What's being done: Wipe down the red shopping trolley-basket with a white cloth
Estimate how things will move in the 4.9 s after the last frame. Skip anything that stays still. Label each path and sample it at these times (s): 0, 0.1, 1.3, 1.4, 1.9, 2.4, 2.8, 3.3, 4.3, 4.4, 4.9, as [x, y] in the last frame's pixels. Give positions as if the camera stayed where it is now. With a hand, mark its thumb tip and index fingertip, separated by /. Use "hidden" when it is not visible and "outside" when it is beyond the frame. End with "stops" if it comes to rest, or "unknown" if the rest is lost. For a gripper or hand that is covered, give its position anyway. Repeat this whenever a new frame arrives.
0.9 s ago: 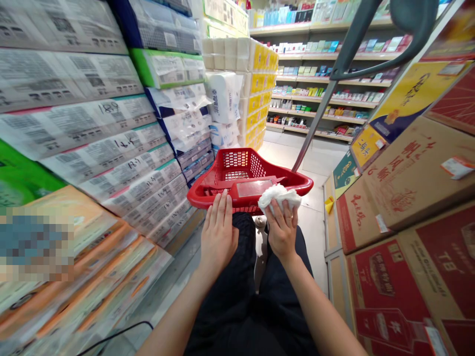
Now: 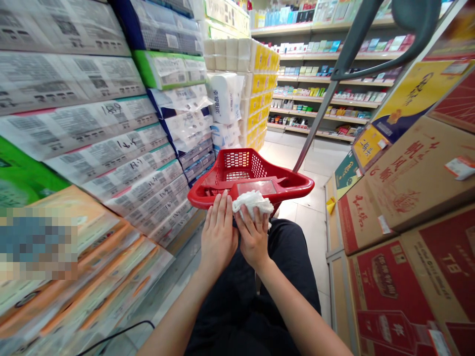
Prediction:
white cloth: [252, 203] [258, 203] [260, 202] [266, 201] [286, 200] [252, 203] [280, 198] [267, 204] [276, 205] [267, 204] [258, 205]
left hand: [232, 224]/[232, 196] [230, 225]/[232, 196] [238, 219]/[232, 196] [238, 220]/[232, 195] [238, 219]/[231, 195] [238, 219]/[231, 196] stops
right hand: [243, 227]/[235, 213] [252, 226]/[241, 213] [254, 227]/[243, 213] [261, 224]/[250, 212] [274, 221]/[276, 205] [238, 228]/[232, 214] [273, 221]/[264, 209] [255, 225]/[254, 210] [267, 224]/[269, 208] [254, 225]/[254, 209] [249, 226]/[239, 217]

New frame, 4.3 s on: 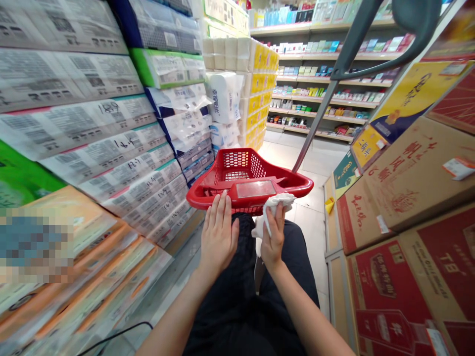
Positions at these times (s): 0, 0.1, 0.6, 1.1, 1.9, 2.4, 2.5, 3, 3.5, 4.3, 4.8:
white cloth: [275, 206] [266, 205] [257, 205] [288, 199] [297, 184] [296, 192] [290, 195] [267, 198] [292, 194] [281, 196] [251, 201]
red shopping trolley-basket: [246, 181] [245, 181] [246, 180] [247, 181] [242, 179] [235, 180] [234, 180] [230, 180] [239, 182] [234, 183] [213, 185]
left hand: [237, 220]/[231, 196] [238, 220]/[230, 196] [241, 221]/[231, 197] [241, 218]/[231, 194] [267, 211]/[263, 189] [247, 225]/[243, 196] [245, 225]/[236, 195] [236, 223]/[234, 196] [248, 223]/[249, 197] [233, 222]/[234, 196] [196, 223]/[197, 197]
right hand: [267, 224]/[269, 208] [254, 226]/[253, 209] [249, 227]/[238, 217] [282, 223]/[272, 211] [299, 201]/[282, 191] [294, 211]/[280, 195] [282, 216]/[267, 198] [262, 226]/[244, 206] [301, 201]/[285, 186] [289, 203]/[275, 188] [259, 211]/[245, 195]

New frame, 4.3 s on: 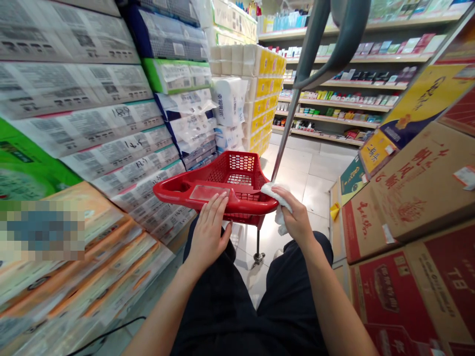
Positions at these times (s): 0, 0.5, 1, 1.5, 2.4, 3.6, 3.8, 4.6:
white cloth: [276, 199] [246, 202] [231, 208] [286, 198] [297, 189] [299, 190] [279, 195] [277, 199]
red shopping trolley-basket: [230, 184] [210, 185] [207, 182] [230, 183] [242, 178] stops
left hand: [228, 222]/[229, 197] [192, 221]/[194, 196] [196, 224]/[200, 197] [237, 218]/[247, 195] [254, 212]/[262, 189] [253, 214]/[261, 189] [254, 214]/[261, 190] [256, 210]/[261, 189]
right hand: [284, 207]/[271, 191] [254, 213]/[240, 196] [213, 230]/[199, 211] [280, 216]/[267, 195] [296, 200]/[284, 187] [289, 202]/[282, 185] [265, 215]/[260, 193] [263, 220]/[260, 204]

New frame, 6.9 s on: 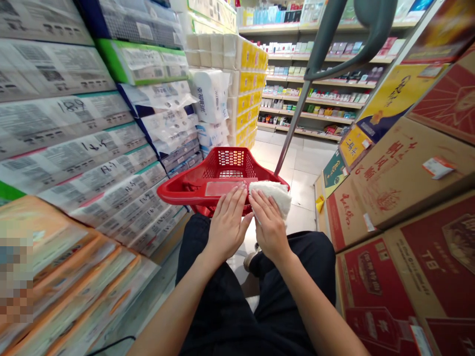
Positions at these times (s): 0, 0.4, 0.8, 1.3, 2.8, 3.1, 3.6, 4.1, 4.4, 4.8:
white cloth: [273, 194] [291, 189] [272, 195] [290, 191] [291, 205] [275, 193] [290, 200] [285, 190] [289, 196] [285, 198]
right hand: [258, 216]/[247, 196] [293, 196]/[284, 179] [257, 217]/[246, 198] [292, 202]/[291, 181] [295, 195]/[289, 180] [260, 212]/[250, 191] [291, 196]/[284, 179] [278, 203]/[267, 188] [286, 179]/[276, 178] [287, 182]/[278, 181]

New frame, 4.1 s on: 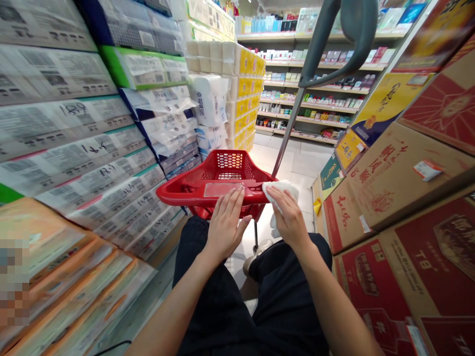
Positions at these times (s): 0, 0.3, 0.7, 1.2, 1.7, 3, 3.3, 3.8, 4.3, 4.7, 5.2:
white cloth: [281, 191] [285, 197] [282, 199] [264, 226] [223, 194] [221, 175] [217, 178] [202, 204] [250, 178] [168, 63] [206, 156]
red shopping trolley-basket: [224, 181] [227, 180] [230, 181] [240, 186] [269, 193] [270, 180] [268, 181] [252, 190] [247, 190] [247, 191] [241, 195]
left hand: [251, 217]/[245, 191] [251, 216]/[245, 191] [245, 214]/[244, 192] [217, 196]/[226, 185] [207, 149]/[217, 156] [216, 151]/[221, 151] [212, 153]/[217, 152] [181, 162]/[187, 160] [194, 194]/[219, 203] [195, 192]/[219, 195] [197, 193]/[219, 194]
right hand: [275, 204]/[264, 190] [282, 180]/[273, 179] [283, 183]/[275, 183] [271, 209]/[262, 202] [215, 196]/[211, 181] [212, 187]/[211, 167] [213, 193]/[205, 171] [206, 218]/[183, 197] [255, 179]/[238, 158] [193, 123]/[149, 114] [212, 181]/[192, 184]

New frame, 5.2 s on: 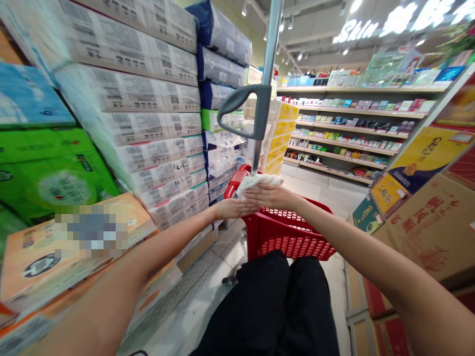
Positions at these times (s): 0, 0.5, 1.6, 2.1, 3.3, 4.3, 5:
white cloth: [258, 183] [260, 167] [263, 151] [258, 177] [262, 143] [259, 156] [262, 138]
right hand: [259, 203]/[245, 203] [260, 190]/[245, 186] [265, 175]/[251, 173] [256, 198]/[241, 193] [263, 164]/[246, 157] [260, 176]/[245, 169] [265, 161]/[249, 154]

